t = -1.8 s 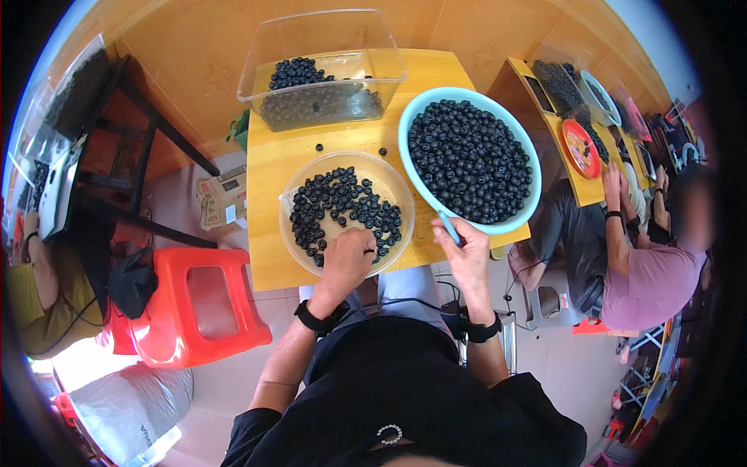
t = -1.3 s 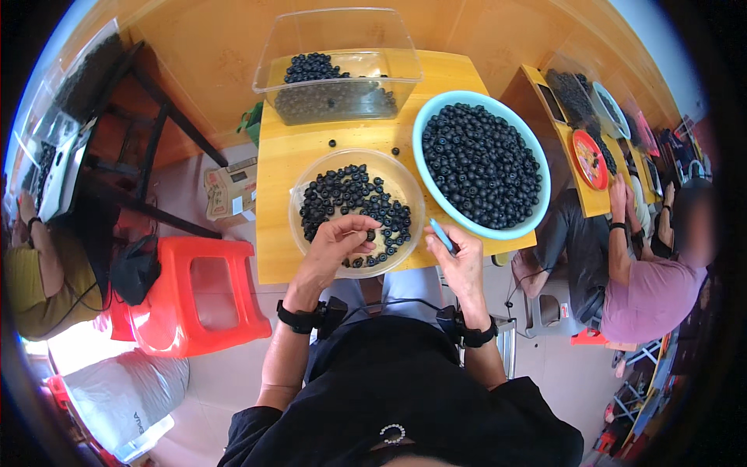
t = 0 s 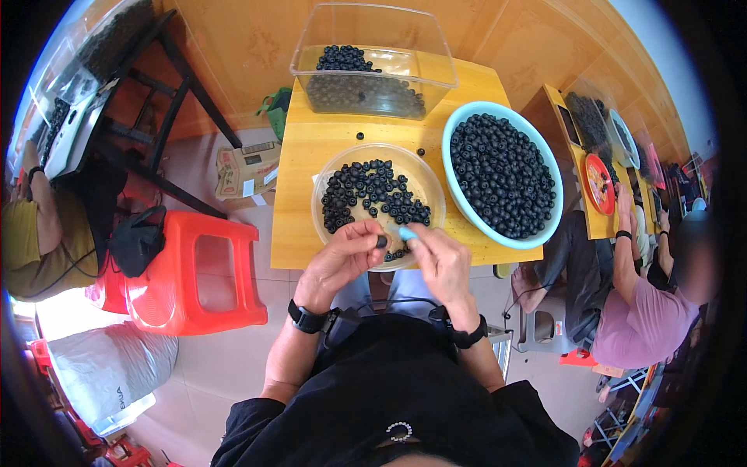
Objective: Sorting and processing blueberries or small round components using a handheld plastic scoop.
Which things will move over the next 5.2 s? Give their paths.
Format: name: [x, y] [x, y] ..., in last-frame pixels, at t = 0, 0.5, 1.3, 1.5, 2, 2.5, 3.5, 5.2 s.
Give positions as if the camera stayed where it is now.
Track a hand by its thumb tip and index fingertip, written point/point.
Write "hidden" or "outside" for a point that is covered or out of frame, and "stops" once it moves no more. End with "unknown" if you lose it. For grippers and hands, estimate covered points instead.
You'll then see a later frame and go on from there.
small knife with light blue handle: [407, 235] [400, 244] [404, 241] [395, 249] [471, 138] [501, 185] [460, 244] [433, 236]
left hand: [372, 237]/[378, 230] [368, 231]/[373, 222] [368, 235]/[373, 228] [373, 245]/[376, 233] [369, 236]/[372, 225] [360, 229]/[362, 221] [403, 239]/[408, 231] [372, 243]/[378, 235]
right hand: [415, 241]/[416, 229] [405, 251]/[405, 237] [404, 250]/[405, 234] [389, 256]/[391, 237] [469, 149]/[473, 141] [490, 192]/[492, 182] [449, 247]/[449, 238] [430, 244]/[431, 232]

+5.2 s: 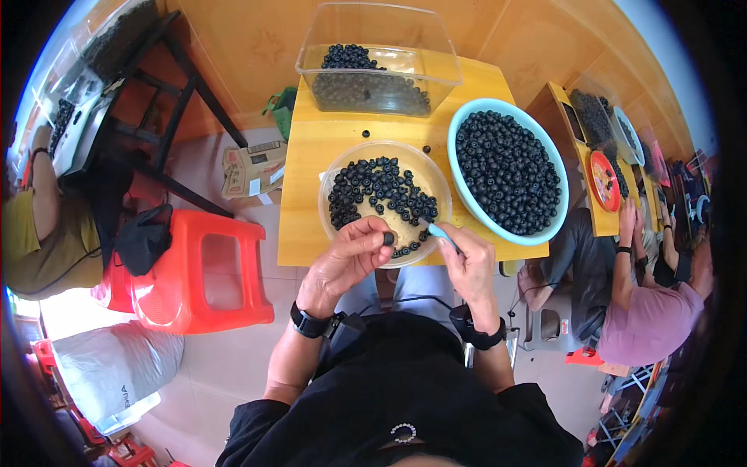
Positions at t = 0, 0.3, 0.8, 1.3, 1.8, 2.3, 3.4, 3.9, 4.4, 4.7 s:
small knife with light blue handle: [439, 232] [411, 248] [409, 247] [431, 233] [408, 250] [502, 134] [450, 244] [428, 245] [414, 244] [411, 245]
left hand: [378, 239]/[384, 232] [380, 231]/[385, 223] [379, 235]/[384, 226] [372, 244]/[378, 236] [387, 247]/[391, 236] [368, 237]/[371, 231] [357, 220]/[356, 213] [381, 228]/[385, 218] [385, 229]/[390, 222] [382, 234]/[385, 228]
right hand: [436, 240]/[437, 228] [414, 258]/[417, 242] [411, 257]/[413, 240] [431, 242]/[432, 229] [403, 259]/[404, 244] [494, 145]/[499, 136] [440, 249]/[441, 238] [424, 252]/[424, 239] [414, 255]/[417, 239] [416, 249]/[418, 233]

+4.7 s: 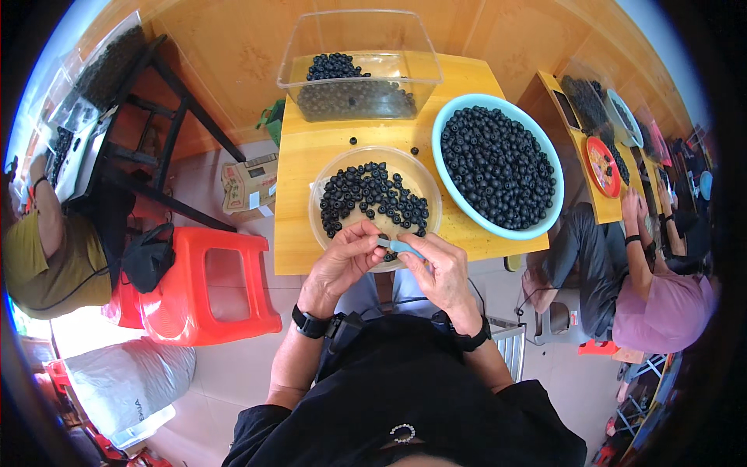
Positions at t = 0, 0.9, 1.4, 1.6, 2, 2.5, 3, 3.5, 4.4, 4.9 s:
small knife with light blue handle: [402, 248] [401, 244] [498, 217] [529, 199] [528, 223] [451, 236] [439, 243] [395, 243] [418, 218] [399, 237]
small round black bead: [383, 238] [384, 263] hidden hidden hidden hidden hidden hidden hidden hidden
small round black bead: hidden hidden hidden hidden hidden hidden hidden [372, 230] [368, 251] [380, 244]
left hand: [371, 238]/[374, 233] [375, 259]/[374, 248] [370, 248]/[373, 240] [366, 246]/[369, 239] [326, 224]/[326, 219] [341, 211]/[341, 202] [342, 217]/[340, 205] [361, 231]/[365, 218] [357, 245]/[363, 239] [370, 241]/[370, 234]
right hand: [406, 251]/[407, 235] [384, 261]/[382, 253] [479, 226]/[483, 214] [519, 207]/[526, 198] [516, 221]/[523, 211] [449, 239]/[449, 230] [436, 243]/[436, 235] [397, 250]/[397, 237] [422, 225]/[423, 216] [384, 251]/[385, 234]

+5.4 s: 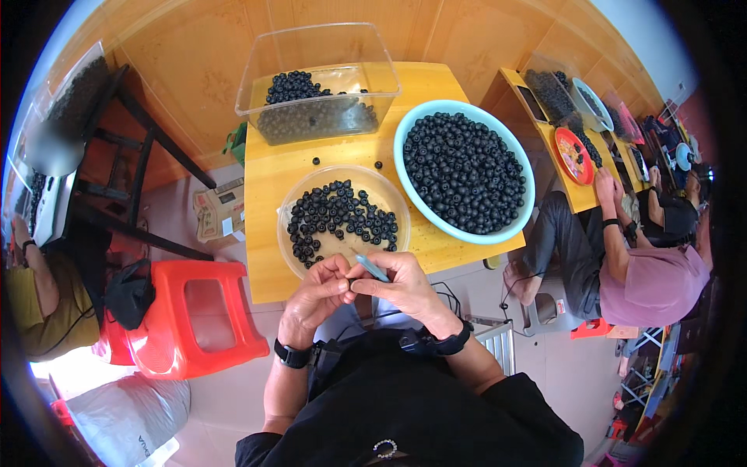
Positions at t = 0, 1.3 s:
small knife with light blue handle: [370, 267] [481, 190]
left hand: [343, 282]/[341, 273] [290, 250]/[294, 246]
right hand: [355, 283]/[350, 279] [459, 197]/[455, 186]

